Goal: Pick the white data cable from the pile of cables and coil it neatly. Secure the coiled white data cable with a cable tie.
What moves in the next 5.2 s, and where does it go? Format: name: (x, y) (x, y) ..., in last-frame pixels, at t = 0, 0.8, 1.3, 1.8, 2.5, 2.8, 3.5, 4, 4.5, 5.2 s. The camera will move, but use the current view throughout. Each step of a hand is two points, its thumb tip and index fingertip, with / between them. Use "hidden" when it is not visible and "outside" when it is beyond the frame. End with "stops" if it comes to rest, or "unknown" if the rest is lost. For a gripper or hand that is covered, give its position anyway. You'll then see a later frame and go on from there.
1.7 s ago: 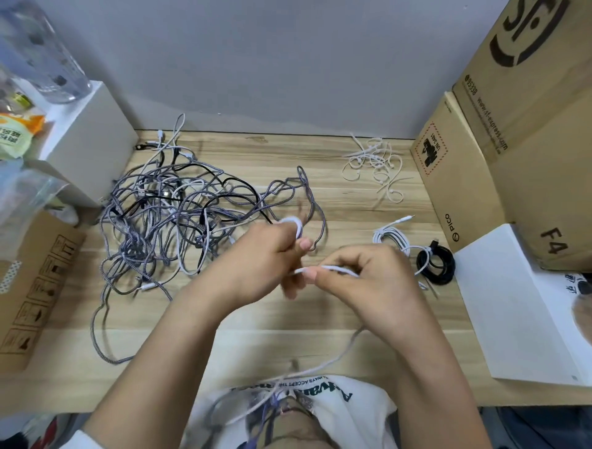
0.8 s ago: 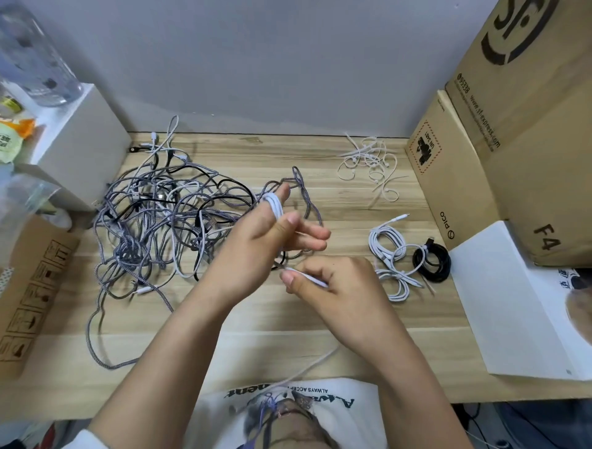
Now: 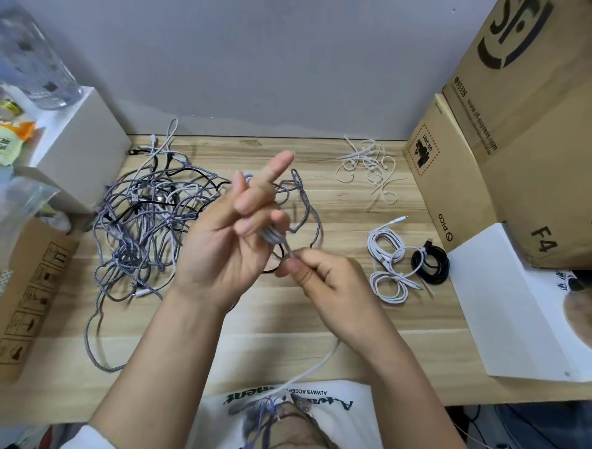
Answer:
white data cable: (273, 236) (281, 250) (278, 236) (308, 279) (329, 209) (314, 188) (297, 186) (295, 190) (304, 212) (295, 222)
white cable tie: hidden hidden hidden hidden hidden hidden hidden (342, 157) (340, 276) (256, 206)
left hand: (261, 169)/(303, 163) (293, 225)/(331, 273) (285, 210)/(311, 205) (343, 277)/(320, 333) (313, 170)/(314, 236) (289, 150)/(298, 196) (286, 173)/(289, 189) (279, 180)/(282, 198) (307, 208)/(306, 229) (292, 223)/(294, 248)
right hand: (281, 260)/(275, 279) (323, 236)/(312, 241) (280, 283)/(289, 290) (293, 309)/(305, 269) (316, 165)/(330, 220) (302, 153)/(319, 194) (337, 189)/(342, 186) (355, 176)/(363, 178) (313, 226)/(313, 228) (286, 258)/(301, 258)

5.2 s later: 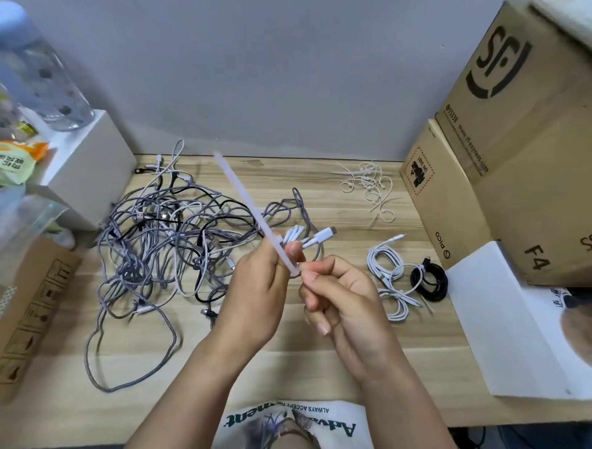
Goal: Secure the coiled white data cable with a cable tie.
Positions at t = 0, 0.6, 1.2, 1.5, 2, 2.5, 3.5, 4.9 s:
white data cable: (301, 241) (304, 253) (303, 250) (302, 253) (303, 254) (302, 277) (314, 308) (299, 282)
white cable tie: (264, 225) (324, 237) (302, 261) (302, 262) (299, 262) (298, 293) (304, 279) (265, 235)
left hand: (297, 242)/(300, 266) (305, 246)/(307, 275) (301, 245)/(303, 269) (305, 241)/(298, 268) (302, 255)/(294, 274) (298, 276)/(295, 271) (324, 312)/(305, 315) (301, 246)/(313, 261)
right hand: (293, 276)/(306, 276) (324, 255)/(328, 300) (310, 268)/(322, 309) (309, 271)/(318, 312) (298, 269)/(310, 313) (300, 247)/(306, 261) (282, 214)/(283, 226) (304, 222)/(287, 244)

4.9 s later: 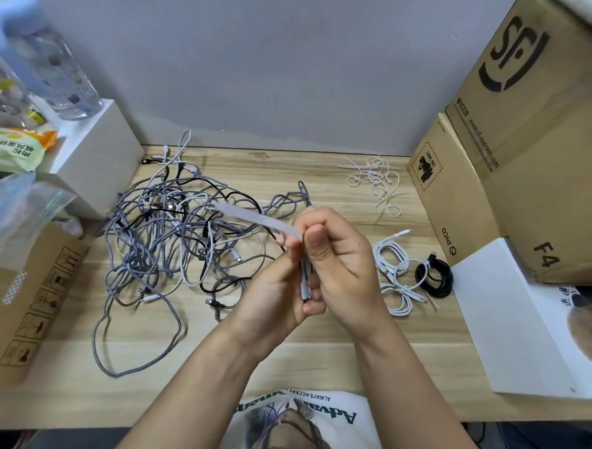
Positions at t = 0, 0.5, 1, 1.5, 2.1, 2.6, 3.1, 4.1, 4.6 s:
white data cable: (304, 273) (305, 255) (309, 253) (307, 252) (314, 277) (318, 291) (300, 316) (332, 300) (345, 272)
white cable tie: (273, 223) (322, 204) (324, 250) (353, 272) (332, 283) (344, 298) (339, 293) (331, 284) (347, 261)
left hand: (307, 237)/(319, 252) (295, 231)/(315, 264) (304, 228)/(327, 248) (329, 269)/(320, 280) (351, 304)/(340, 326) (347, 320)/(306, 320) (332, 347)/(317, 330) (343, 306)/(332, 306) (344, 259)/(340, 263)
right hand: (311, 210)/(295, 232) (349, 225)/(331, 242) (385, 213)/(368, 240) (389, 245)/(406, 259) (342, 285)/(360, 291) (298, 297)/(301, 281) (298, 294)/(301, 298) (333, 299)/(323, 272) (371, 268)/(379, 250)

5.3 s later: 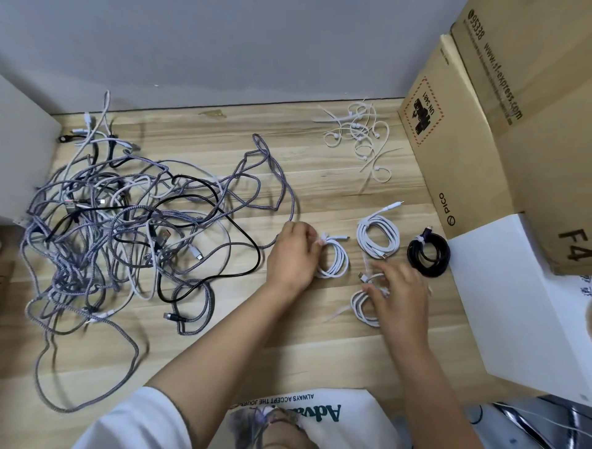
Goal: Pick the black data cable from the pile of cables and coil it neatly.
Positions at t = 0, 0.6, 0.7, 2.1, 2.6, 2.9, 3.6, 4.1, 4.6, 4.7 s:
white data cable: (367, 305) (331, 288) (329, 289) (332, 279) (324, 272) (330, 268) (321, 285) (377, 285) (389, 282) (389, 281)
left hand: (319, 238)/(313, 235) (331, 290)/(332, 282) (328, 282)/(335, 276) (319, 258)/(314, 270) (315, 247)/(321, 247) (317, 250)/(321, 244) (326, 255)/(332, 272) (376, 270)/(370, 259) (370, 301)/(387, 268) (366, 321)/(386, 286)
right hand: (363, 288)/(370, 265) (351, 276)/(345, 263) (341, 269)/(339, 263) (342, 272)/(330, 275) (331, 267)/(337, 249) (326, 262)/(365, 256) (322, 280)/(333, 313) (381, 273)/(379, 276) (394, 272)/(408, 265) (391, 275)/(402, 264)

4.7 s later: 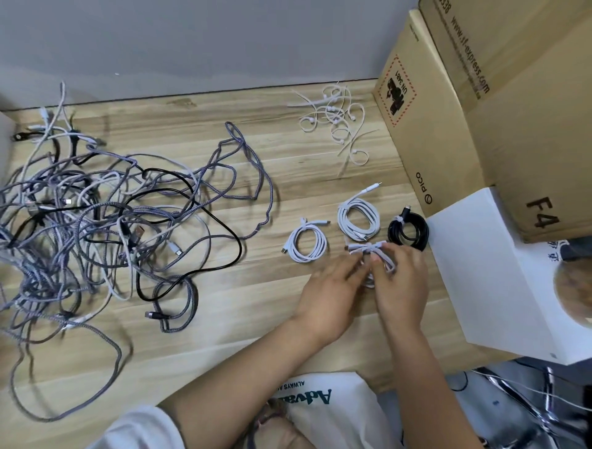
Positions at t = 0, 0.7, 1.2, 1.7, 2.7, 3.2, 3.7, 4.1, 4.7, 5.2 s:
white data cable: (306, 243) (306, 243) (306, 243) (314, 240) (329, 259) stops
white cable tie: (304, 224) (304, 224) (304, 224) (310, 229) (324, 240) stops
white data cable: (372, 262) (371, 255) (371, 254) (367, 256) (362, 248) (368, 258) stops
black data cable: (201, 208) (201, 208) (201, 208) (201, 208) (201, 208) (207, 220) (213, 233) (201, 264) (219, 246) (209, 252)
left hand: (350, 303)/(368, 267) (351, 295)/(367, 255) (343, 283)/(349, 243) (316, 250)/(320, 252) (324, 285)/(315, 237) (187, 303)/(191, 295) (188, 297)/(179, 287) (174, 263)/(166, 279) (191, 302)/(199, 306) (119, 244)/(116, 275)
right hand: (373, 257)/(383, 245) (373, 258)/(384, 244) (375, 253)/(379, 239) (366, 260)/(372, 256) (349, 243)/(344, 230) (213, 259)/(199, 252) (202, 272)/(196, 261) (205, 270)/(208, 275) (224, 212)/(196, 214) (209, 198)/(207, 255)

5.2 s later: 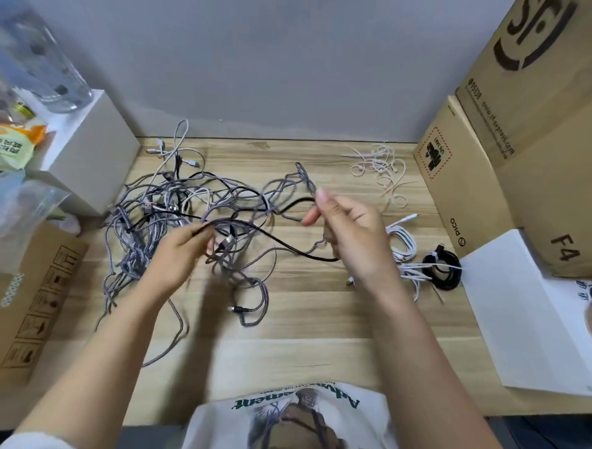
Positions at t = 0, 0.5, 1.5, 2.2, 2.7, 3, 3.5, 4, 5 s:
black data cable: (282, 243) (273, 215) (252, 282) (266, 307) (292, 287) (301, 295) (398, 317) (331, 298) (273, 276)
left hand: (214, 230)/(210, 250) (269, 223)/(272, 244) (236, 190)/(230, 212) (293, 240)/(293, 271) (266, 222)/(271, 208) (280, 244)/(293, 228) (297, 220)/(292, 240) (293, 243)/(312, 253) (286, 218)/(295, 196)
right hand: (314, 185)/(306, 222) (265, 228)/(256, 227) (301, 191)/(300, 213) (280, 276)/(288, 303) (270, 287)/(255, 289) (301, 260)/(289, 281) (278, 271)/(271, 293) (271, 304)/(269, 322) (267, 294)/(275, 297)

